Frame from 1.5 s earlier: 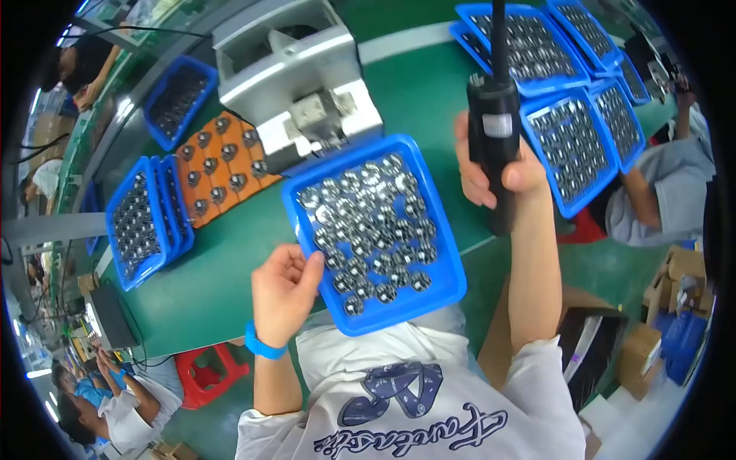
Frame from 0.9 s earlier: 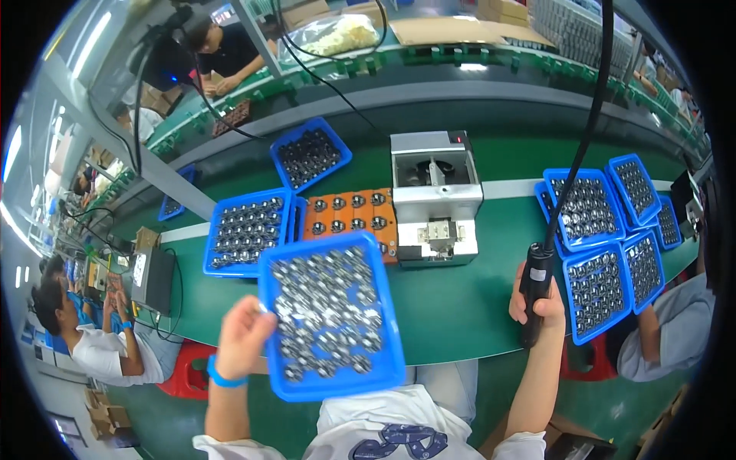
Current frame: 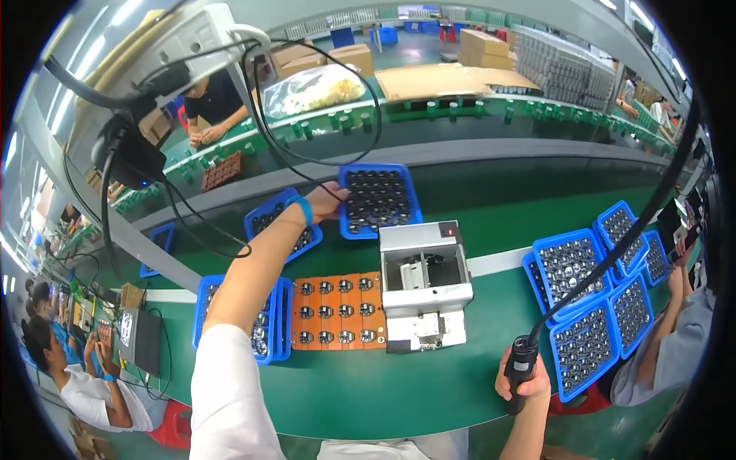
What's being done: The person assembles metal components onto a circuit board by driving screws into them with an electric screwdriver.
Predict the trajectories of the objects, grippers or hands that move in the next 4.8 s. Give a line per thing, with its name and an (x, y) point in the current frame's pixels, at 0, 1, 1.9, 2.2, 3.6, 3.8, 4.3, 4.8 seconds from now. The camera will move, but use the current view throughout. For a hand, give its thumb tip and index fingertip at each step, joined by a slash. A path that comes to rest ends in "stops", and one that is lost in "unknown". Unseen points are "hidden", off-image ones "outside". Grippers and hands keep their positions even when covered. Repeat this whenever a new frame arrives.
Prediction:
blue tray of metal components: (378, 200) (381, 253) stops
orange board holding round components: (337, 312) (341, 328) (376, 420) (421, 403) (428, 394) (429, 393) (433, 386) (433, 386)
black electric screwdriver: (520, 370) (515, 363) (560, 357) (577, 357) (514, 386) (513, 387) (521, 387) (477, 336)
left hand: (346, 192)/(346, 196) (335, 353)/(360, 273) (372, 441)/(390, 379) (423, 429)/(446, 366) (401, 439)/(388, 389) (405, 438)/(385, 387) (397, 391)/(401, 364) (397, 384)/(401, 367)
right hand: (521, 394)/(504, 360) (517, 379)/(500, 346) (568, 357)/(557, 322) (622, 350)/(573, 321) (571, 402)/(522, 356) (570, 403)/(519, 358) (576, 397)/(529, 360) (548, 374)/(485, 272)

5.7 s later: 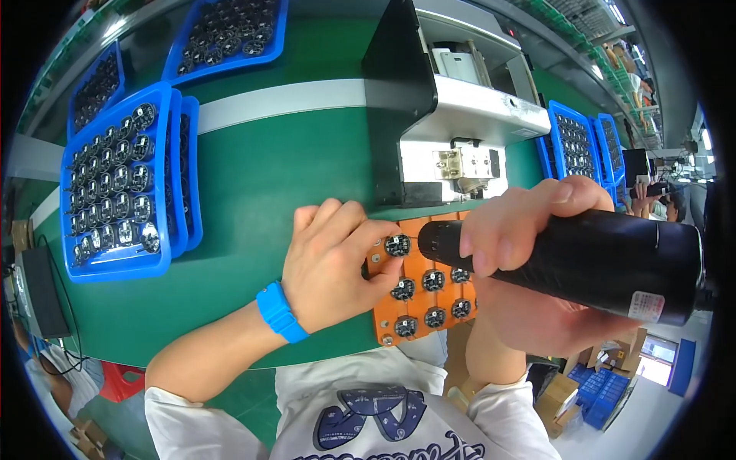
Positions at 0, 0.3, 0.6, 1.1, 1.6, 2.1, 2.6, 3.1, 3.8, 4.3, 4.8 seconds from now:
black electric screwdriver: (563, 255) (552, 236) (542, 239) (611, 268) (583, 261) (534, 254) (531, 277) (616, 211) (556, 337) (540, 331) (614, 255)
left hand: (384, 259)/(390, 239) (386, 258)/(393, 231) (383, 255)/(388, 229) (373, 265)/(377, 242) (376, 263)/(380, 241) (378, 258)/(384, 234) (371, 260)/(379, 236) (372, 260)/(378, 235) (388, 304)/(400, 277) (389, 302)/(397, 279) (385, 299)/(391, 278)
right hand: (655, 332)/(564, 180) (651, 297)/(538, 165) (635, 285)/(510, 173) unknown

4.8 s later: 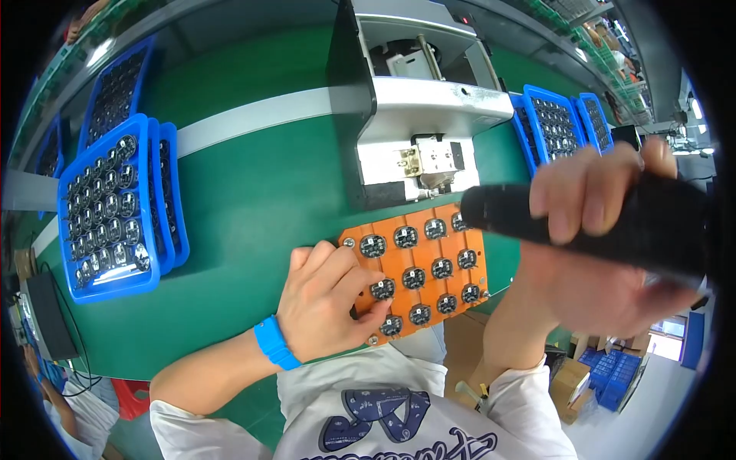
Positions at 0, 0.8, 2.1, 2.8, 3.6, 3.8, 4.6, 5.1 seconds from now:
black electric screwdriver: (589, 222) (501, 334) (480, 376) (607, 198) (496, 398) (488, 404) (602, 179) (488, 414)
left hand: (375, 304)/(377, 281) (370, 310)/(379, 282) (367, 310)/(374, 288) (376, 357)/(365, 322) (380, 347)/(380, 329) stops
right hand: (698, 317)/(657, 157) (582, 411)/(500, 303) (490, 432)/(452, 357) unknown

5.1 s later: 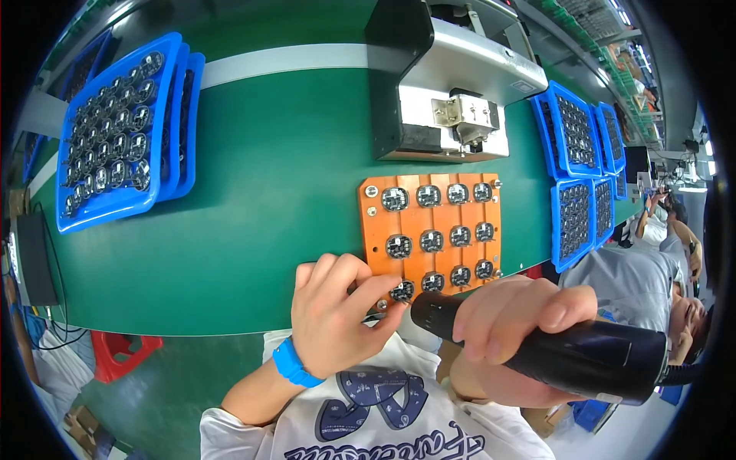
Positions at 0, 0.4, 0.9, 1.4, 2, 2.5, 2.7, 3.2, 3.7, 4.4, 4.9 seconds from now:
black electric screwdriver: (543, 343) (531, 347) (516, 358) (585, 281) (624, 122) (620, 87) (620, 104) (630, 158) (613, 114) (573, 171) (586, 173)
left hand: (389, 306)/(394, 285) (381, 310)/(396, 284) (386, 307)/(393, 287) (387, 305)/(391, 280) (410, 226)/(414, 185) (413, 217)/(419, 189) stops
right hand: (592, 402)/(553, 318) (575, 404)/(531, 323) (484, 371)/(506, 346) (661, 309)/(603, 211) (604, 98)/(605, 34) (616, 53)/outside (601, 58)/(598, 21) (635, 137)/(631, 85) (599, 88)/(589, 54) (553, 148)/(566, 123) (582, 158)/(591, 124)

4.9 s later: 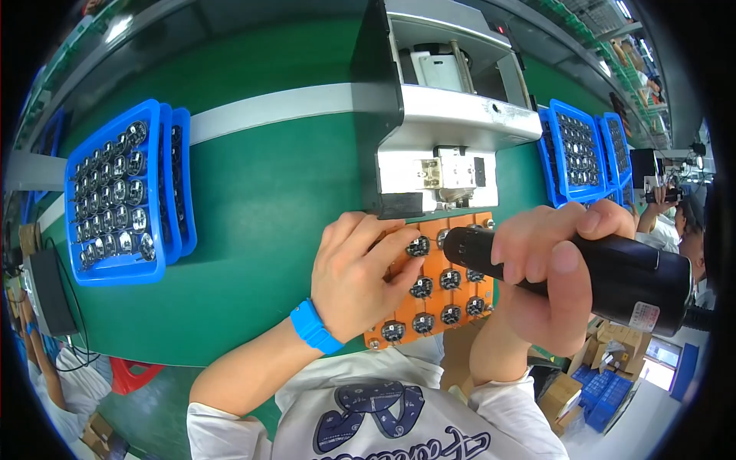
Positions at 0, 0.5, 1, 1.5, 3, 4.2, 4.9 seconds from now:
black electric screwdriver: (572, 266) (575, 266) (600, 327) (593, 345) (583, 359) (578, 336) (606, 323)
left hand: (411, 262)/(415, 237) (406, 263)/(413, 233) (409, 262)/(433, 242) (383, 248)/(404, 225) (396, 236)/(423, 227) (381, 274)/(415, 271) (392, 280)/(423, 250)
right hand: (570, 252)/(590, 205) (555, 238)/(579, 209) (609, 323)/(622, 298) (591, 337)/(604, 317) (580, 347)/(593, 330) (577, 325)/(589, 306) (608, 318)/(623, 285)

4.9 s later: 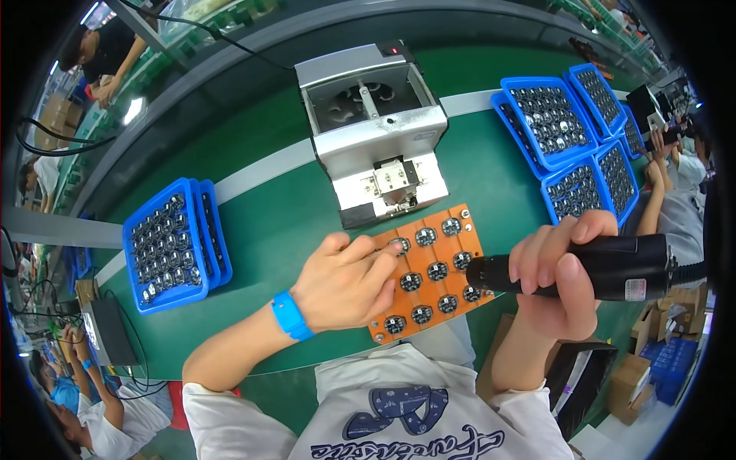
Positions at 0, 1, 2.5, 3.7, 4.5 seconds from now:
black electric screwdriver: (572, 270) (498, 182) (526, 145) (483, 205) (455, 204)
left hand: (384, 281)/(402, 251) (388, 281)/(390, 265) (388, 276)/(388, 250) (401, 261)/(393, 237) (398, 264)/(394, 240)
right hand: (568, 263)/(584, 223) (419, 177)/(437, 135) (452, 118)/(462, 63) (427, 195)/(436, 156) (399, 202)/(403, 172)

